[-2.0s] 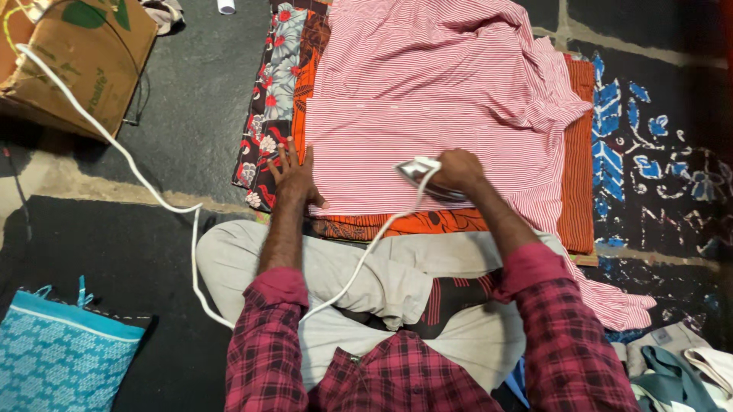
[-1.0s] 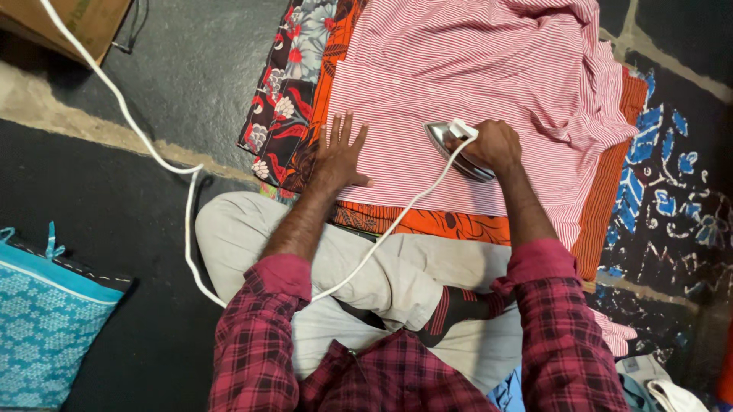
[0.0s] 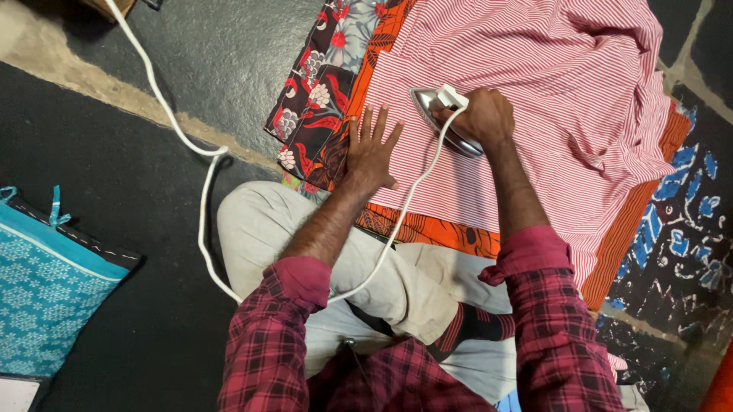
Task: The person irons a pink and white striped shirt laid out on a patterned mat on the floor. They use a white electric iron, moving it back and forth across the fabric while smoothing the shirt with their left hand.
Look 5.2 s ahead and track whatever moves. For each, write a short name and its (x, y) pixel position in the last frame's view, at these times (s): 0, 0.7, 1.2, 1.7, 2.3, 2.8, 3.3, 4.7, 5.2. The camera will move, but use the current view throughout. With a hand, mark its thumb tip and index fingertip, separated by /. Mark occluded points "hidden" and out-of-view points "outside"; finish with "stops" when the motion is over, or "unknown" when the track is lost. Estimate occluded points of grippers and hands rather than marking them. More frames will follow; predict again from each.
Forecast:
white electric iron: (449, 120) (424, 99) (418, 91) (406, 82) (423, 98) (449, 136) (490, 182) (531, 205) (521, 190)
left hand: (396, 189)/(401, 119) (396, 180)/(383, 110) (393, 171)/(367, 107) (395, 177)/(366, 107) (396, 177)/(366, 104) (395, 178)/(369, 101) (397, 175)/(374, 99) (429, 172)/(429, 126) (420, 172)/(429, 131)
right hand: (435, 111)/(463, 112) (410, 90)/(435, 87) (403, 79)/(431, 81) (393, 74)/(423, 74) (407, 92)/(439, 90) (435, 130)/(461, 135) (477, 176)/(500, 180) (524, 195)/(541, 204) (511, 180)/(531, 191)

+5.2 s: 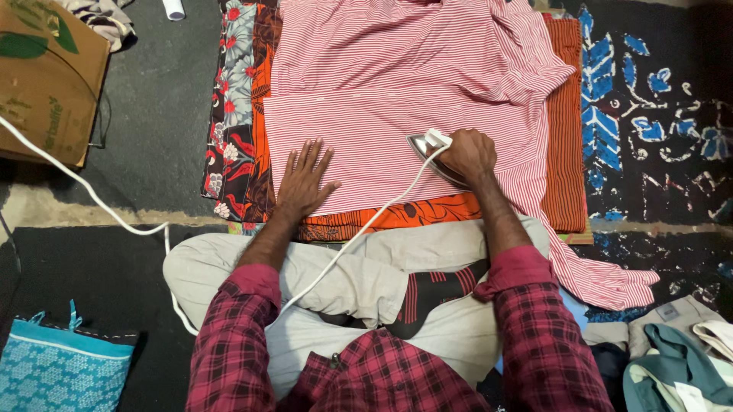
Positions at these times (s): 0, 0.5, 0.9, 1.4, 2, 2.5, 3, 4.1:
white electric iron: (442, 154) (429, 135) (422, 120) (415, 124) (412, 125) (406, 113) (413, 137) (445, 156)
left hand: (340, 183)/(332, 148) (337, 180)/(328, 145) (337, 183)/(327, 148) (335, 185)/(326, 150) (333, 179)/(320, 144) (329, 180)/(317, 145) (325, 179)/(312, 145) (453, 184)/(445, 169)
right hand: (425, 151)/(455, 150) (413, 128)/(441, 130) (405, 110)/(431, 114) (398, 115)/(427, 115) (395, 114)/(423, 117) (391, 100)/(422, 103) (400, 128)/(427, 132) (442, 149)/(448, 133)

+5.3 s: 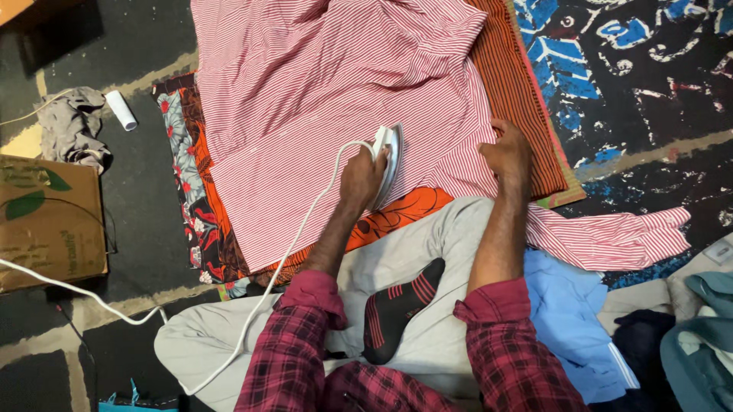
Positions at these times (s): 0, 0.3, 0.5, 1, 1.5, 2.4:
white electric iron: (384, 167) (375, 143) (372, 133) (372, 112) (367, 105) (403, 152)
left hand: (386, 150)/(373, 155) (377, 126)/(367, 133) (376, 114)/(362, 121) (375, 92)/(361, 99) (369, 85)/(354, 92) (411, 140)/(394, 146)
right hand: (480, 148)/(496, 121) (478, 148)/(492, 123) (478, 149)/(492, 125) (480, 149)/(493, 125) (484, 151)/(488, 122) (505, 126)/(500, 125)

